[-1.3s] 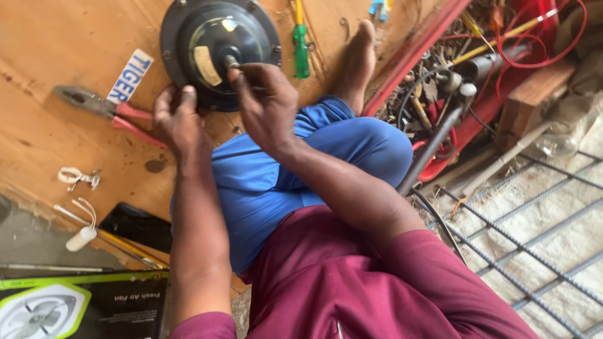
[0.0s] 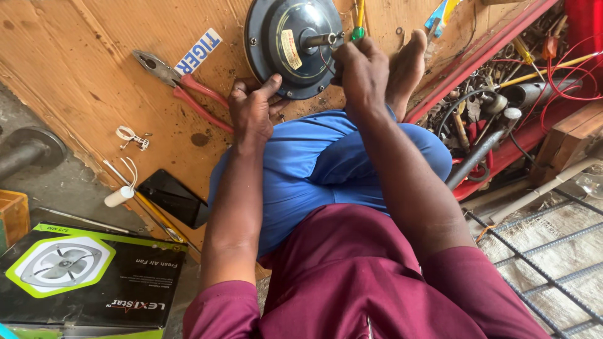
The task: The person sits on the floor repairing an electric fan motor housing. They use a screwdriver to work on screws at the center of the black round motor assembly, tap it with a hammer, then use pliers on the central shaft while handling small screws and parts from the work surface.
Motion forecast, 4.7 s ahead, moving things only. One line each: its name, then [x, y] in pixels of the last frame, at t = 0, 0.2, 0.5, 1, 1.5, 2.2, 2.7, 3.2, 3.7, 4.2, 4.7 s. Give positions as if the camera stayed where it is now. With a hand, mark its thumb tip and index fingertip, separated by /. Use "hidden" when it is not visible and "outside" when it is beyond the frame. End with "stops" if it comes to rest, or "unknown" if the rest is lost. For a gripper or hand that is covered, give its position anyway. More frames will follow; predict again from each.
black round fan motor: [295, 43] [295, 42] [296, 42] [295, 39] [295, 38] [294, 34] [294, 36] [287, 38] [254, 51] [274, 47] [279, 42]
short yellow-handled screwdriver: [525, 56] [525, 56] [525, 56] [525, 56] [525, 56] [525, 56] [525, 56] [525, 56] [525, 56] [552, 41] [379, 48]
left hand: [276, 77]/[263, 77] [274, 76]/[264, 75] [275, 75]/[263, 76] [274, 72]/[264, 73] [272, 69]/[263, 73] [272, 67]/[261, 71] [272, 69]/[263, 69] [260, 73]/[254, 71] [227, 87]/[223, 79] [279, 69]/[268, 56] [276, 67]/[276, 60]
right hand: [339, 49]/[340, 54] [326, 63]/[329, 68] [319, 65]/[323, 69] [324, 45]/[323, 49] [313, 53]/[313, 55] [337, 36]/[342, 21] [319, 60]/[320, 64] [304, 81]/[304, 83] [516, 77]/[521, 64] [530, 60]/[540, 49] [371, 51]/[392, 30]

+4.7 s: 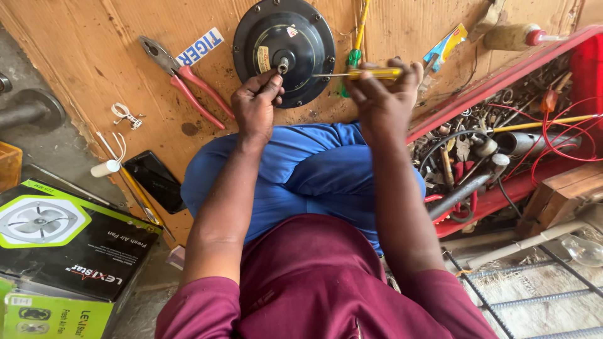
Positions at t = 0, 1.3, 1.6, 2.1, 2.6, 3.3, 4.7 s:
black round fan motor: [284, 54] [287, 53] [300, 77] [265, 55] [290, 51] [295, 59] [264, 60]
short yellow-handled screwdriver: [367, 74] [304, 95] [271, 117] [256, 91] hidden hidden [260, 111]
red-handled pliers: [179, 74] [179, 74] [179, 74] [179, 74] [179, 74] [194, 75] [384, 33]
left hand: [277, 77]/[279, 70] [300, 36]/[301, 52] [332, 70]/[317, 93] [303, 45]/[293, 72] [342, 36]/[324, 61] [346, 67]/[340, 70] [285, 47]/[279, 72]
right hand: [368, 77]/[393, 60] [376, 66]/[363, 73] [325, 38]/[337, 51] [345, 99]/[337, 104] [254, 123]/[259, 111] [199, 100]/[212, 77] [390, 45]/[365, 52]

